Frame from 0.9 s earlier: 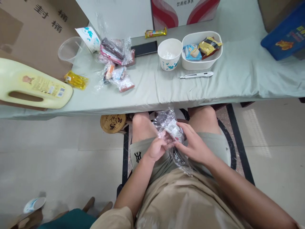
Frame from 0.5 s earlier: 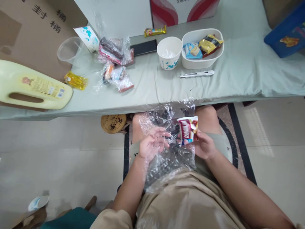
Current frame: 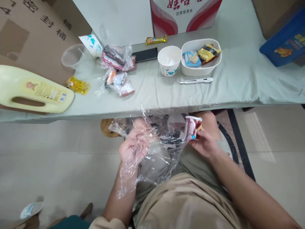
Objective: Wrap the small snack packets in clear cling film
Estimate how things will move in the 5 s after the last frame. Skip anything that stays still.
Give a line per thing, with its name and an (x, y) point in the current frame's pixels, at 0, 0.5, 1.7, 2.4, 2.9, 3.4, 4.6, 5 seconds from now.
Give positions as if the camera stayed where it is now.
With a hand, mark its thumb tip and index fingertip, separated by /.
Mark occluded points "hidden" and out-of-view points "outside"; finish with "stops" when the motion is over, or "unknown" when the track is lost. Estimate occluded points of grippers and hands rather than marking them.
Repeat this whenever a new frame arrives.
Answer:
red and white snack packet: (193, 127) (189, 41) (197, 43) stops
clear cling film sheet: (149, 146) (153, 137) (178, 128) (172, 131) (173, 139) (175, 142) (183, 151) (178, 152)
left hand: (138, 142)/(141, 134) (147, 138)/(151, 131) (166, 139)/(156, 125) (141, 132)/(136, 127) (136, 134)/(133, 131) (150, 142)/(149, 136) (161, 121)/(160, 126) (169, 120)/(167, 126)
right hand: (194, 130)/(191, 125) (194, 99)/(185, 99) (198, 131)/(193, 134) (203, 138)/(205, 130) (211, 141)/(208, 139) (207, 143)/(206, 134) (202, 138)/(201, 128) (176, 151)/(180, 149)

